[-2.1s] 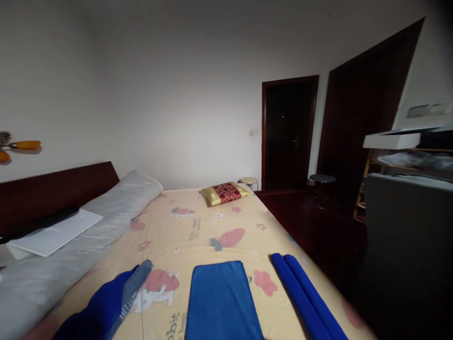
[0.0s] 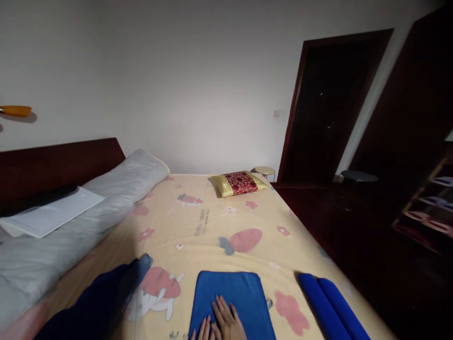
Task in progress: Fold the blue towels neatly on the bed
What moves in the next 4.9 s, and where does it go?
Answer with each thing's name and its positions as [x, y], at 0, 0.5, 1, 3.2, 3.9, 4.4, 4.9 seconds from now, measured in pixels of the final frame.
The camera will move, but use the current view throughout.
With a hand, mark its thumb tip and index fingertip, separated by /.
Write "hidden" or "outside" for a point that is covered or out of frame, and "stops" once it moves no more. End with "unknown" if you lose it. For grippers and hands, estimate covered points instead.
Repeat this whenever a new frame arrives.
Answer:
blue towel: [231, 315] [226, 311] [230, 309] outside outside outside outside
right hand: [216, 323]/[212, 302] [250, 290]/[253, 274] [217, 307]/[216, 289] outside outside unknown

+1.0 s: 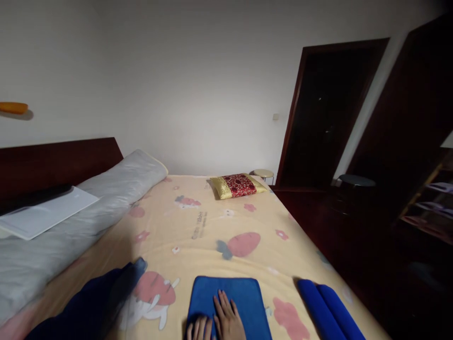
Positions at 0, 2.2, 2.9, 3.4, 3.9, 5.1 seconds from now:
blue towel: [227, 318] outside outside outside outside outside
right hand: [213, 314]/[212, 295] outside outside unknown

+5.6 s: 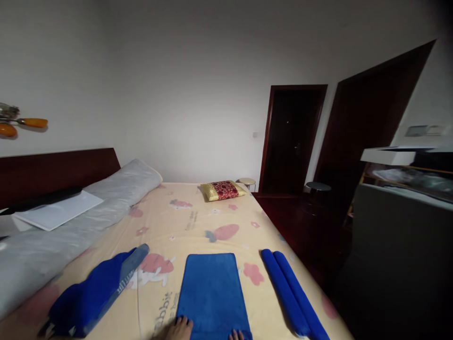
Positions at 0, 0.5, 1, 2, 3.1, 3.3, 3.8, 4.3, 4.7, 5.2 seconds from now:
blue towel: [213, 295] [212, 296] [211, 294] [211, 302] [212, 300] [212, 298] [212, 304] stops
left hand: [184, 336]/[192, 322] outside/[189, 322] [173, 335]/[183, 330] outside/[178, 330] outside/[192, 321] [178, 339]/[189, 328] outside outside/[206, 338] [189, 334]/[191, 331] outside/[210, 335]

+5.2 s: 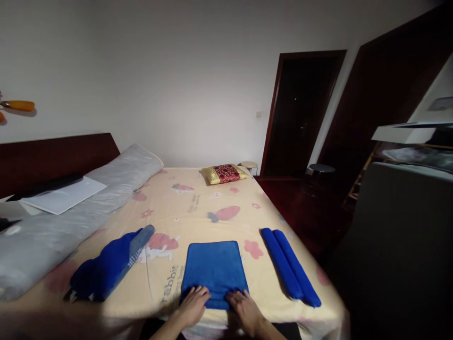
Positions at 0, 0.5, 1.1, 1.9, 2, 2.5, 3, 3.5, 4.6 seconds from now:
left hand: [202, 307]/[213, 299] [197, 305]/[214, 292] [198, 304]/[207, 284] [200, 302]/[202, 295] [196, 304]/[197, 296] [185, 304]/[190, 296] [199, 299]/[202, 285] [210, 314]/[216, 300] [193, 298]/[200, 295]
right hand: [233, 312]/[224, 297] [233, 315]/[221, 293] [232, 302]/[227, 285] [241, 306]/[235, 292] [244, 304]/[238, 290] [245, 302]/[238, 287] [234, 300]/[233, 284] [231, 309]/[225, 300] [240, 302]/[236, 296]

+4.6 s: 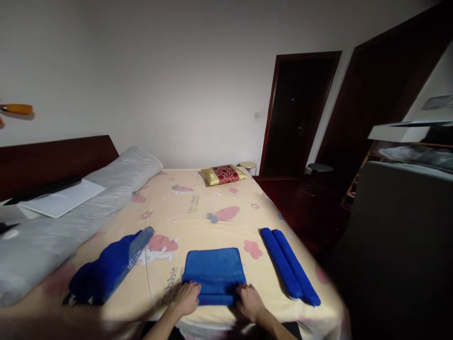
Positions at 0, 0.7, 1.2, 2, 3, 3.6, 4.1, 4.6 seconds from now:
left hand: [193, 299]/[200, 297] [205, 301]/[213, 293] [199, 293]/[200, 287] [216, 325]/[217, 293] [202, 310]/[211, 293] [192, 299]/[200, 287] [204, 310]/[213, 295] [197, 287]/[197, 284]
right hand: [241, 303]/[236, 297] [236, 306]/[227, 292] [235, 297]/[235, 284] [225, 326]/[220, 296] [235, 309]/[229, 299] [241, 300]/[236, 296] [234, 313]/[224, 293] [232, 295]/[232, 283]

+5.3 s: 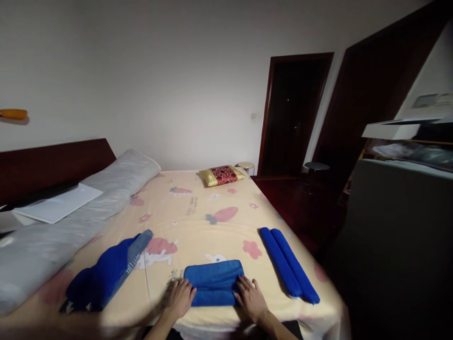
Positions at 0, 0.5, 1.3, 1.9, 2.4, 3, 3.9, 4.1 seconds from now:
left hand: [196, 288]/[194, 290] [204, 310]/[210, 294] [208, 309]/[211, 294] [196, 293]/[194, 286] [194, 294]/[194, 288] [194, 294]/[191, 279] [193, 296]/[191, 279] [196, 298]/[202, 282]
right hand: [233, 294]/[233, 284] [228, 311]/[225, 291] [212, 309]/[210, 294] [237, 284]/[237, 276] [195, 294]/[193, 289] [223, 286]/[223, 276] [247, 281]/[244, 270] [248, 303]/[239, 289]

